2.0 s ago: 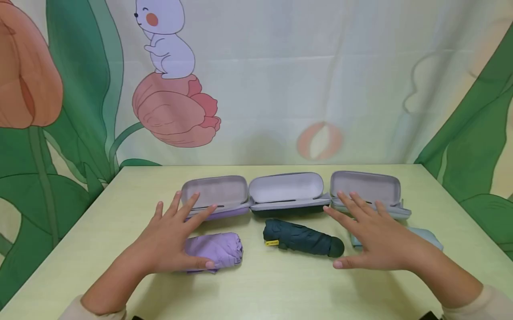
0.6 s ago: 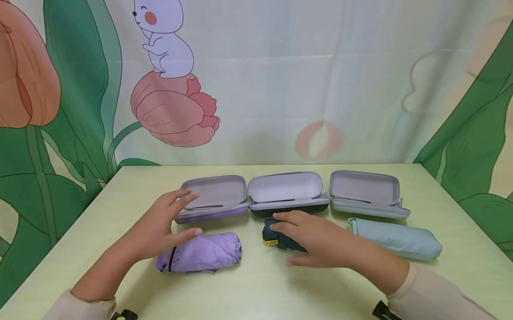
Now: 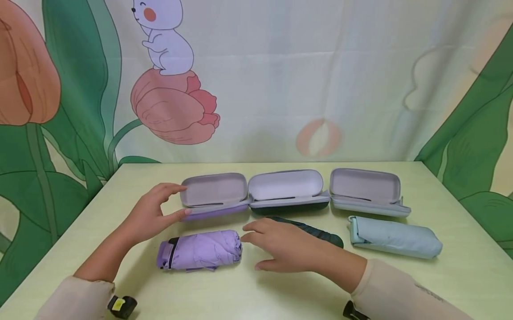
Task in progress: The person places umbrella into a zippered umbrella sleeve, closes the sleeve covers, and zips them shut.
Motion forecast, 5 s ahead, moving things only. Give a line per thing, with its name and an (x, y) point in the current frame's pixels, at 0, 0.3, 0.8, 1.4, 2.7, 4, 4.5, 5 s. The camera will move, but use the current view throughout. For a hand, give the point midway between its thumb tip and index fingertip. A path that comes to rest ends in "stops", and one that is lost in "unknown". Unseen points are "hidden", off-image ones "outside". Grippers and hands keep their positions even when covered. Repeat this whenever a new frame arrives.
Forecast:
purple folded umbrella: (200, 251) (200, 251) (200, 251) (200, 252) (213, 232) (210, 214) stops
left hand: (191, 196) (188, 191) (183, 187) (186, 184) stops
right hand: (245, 242) (234, 242) (215, 241) (208, 240) (225, 224) (220, 208) stops

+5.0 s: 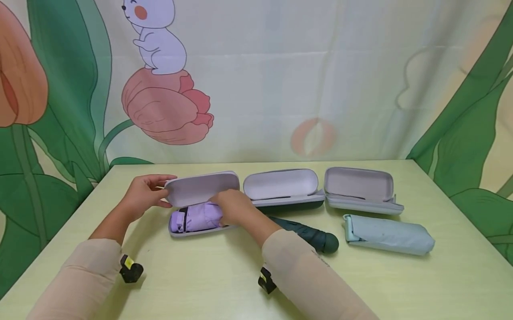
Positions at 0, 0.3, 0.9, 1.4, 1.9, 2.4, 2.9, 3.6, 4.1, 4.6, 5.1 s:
purple zippered umbrella case: (203, 204) (202, 204) (203, 204) (204, 205) (205, 211) (203, 214) (202, 217) (203, 217) (204, 219) (207, 215) (209, 212)
left hand: (177, 183) (177, 184) (178, 183) (181, 184) (183, 190) (188, 200) (189, 206) (191, 208) (189, 211) (190, 204) (188, 200)
right hand: (214, 208) (215, 208) (215, 206) (237, 174) (227, 190) (225, 206) (227, 211) (227, 208) (235, 201) (236, 200) (241, 192)

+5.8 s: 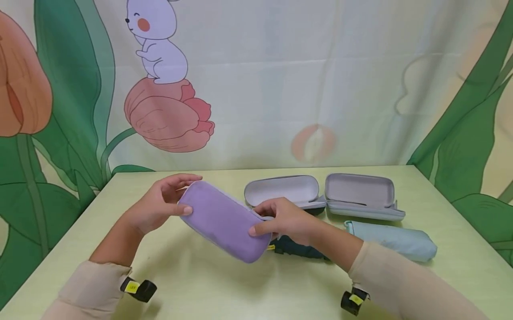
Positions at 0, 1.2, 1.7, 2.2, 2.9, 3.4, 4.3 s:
purple zippered umbrella case: (225, 221) (243, 189) (239, 192) (241, 195) (243, 202) (243, 209) (231, 209)
left hand: (200, 191) (232, 196) (228, 197) (231, 200) (230, 206) (227, 209) (206, 201)
right hand: (244, 218) (248, 201) (257, 194) (259, 204) (264, 203) (267, 197) (277, 198)

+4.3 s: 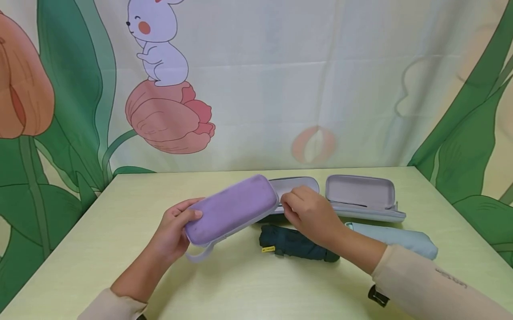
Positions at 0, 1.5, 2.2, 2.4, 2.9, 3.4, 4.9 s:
purple zippered umbrella case: (231, 211) (232, 206) (231, 201) (231, 204) (230, 207) (236, 214) (239, 200)
left hand: (205, 202) (203, 195) (201, 193) (200, 193) (200, 194) (205, 198) (218, 191)
right hand: (276, 200) (276, 198) (272, 205) (270, 209) (271, 211) (275, 204) (258, 220)

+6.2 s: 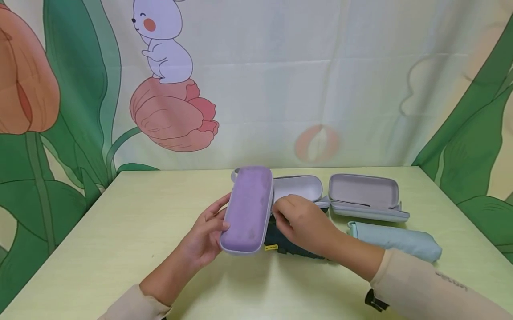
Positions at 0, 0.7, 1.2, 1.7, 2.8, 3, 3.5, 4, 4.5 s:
purple zippered umbrella case: (248, 210) (249, 215) (250, 224) (241, 231) (241, 205) (240, 206) (244, 219) (244, 227) (243, 230)
left hand: (230, 204) (232, 208) (232, 213) (228, 215) (208, 197) (207, 198) (210, 202) stops
right hand: (270, 208) (273, 200) (279, 192) (279, 195) (279, 203) (279, 203) (279, 199) (274, 206) (275, 210)

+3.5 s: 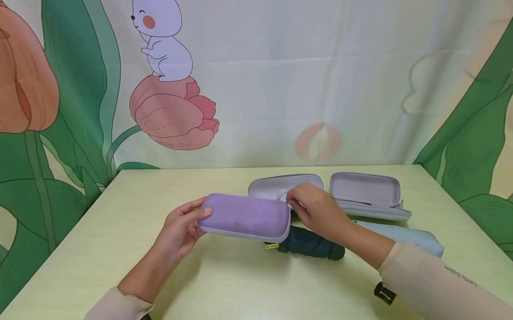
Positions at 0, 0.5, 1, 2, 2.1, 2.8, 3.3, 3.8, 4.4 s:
purple zippered umbrella case: (244, 218) (245, 226) (244, 229) (211, 209) (206, 210) (178, 210) (179, 214) stops
left hand: (211, 200) (214, 204) (212, 204) (179, 195) (175, 195) (155, 197) (160, 200) (159, 209) (187, 203)
right hand: (280, 198) (275, 205) (275, 209) (297, 199) (300, 200) (306, 214) (305, 220) (302, 226) (298, 230)

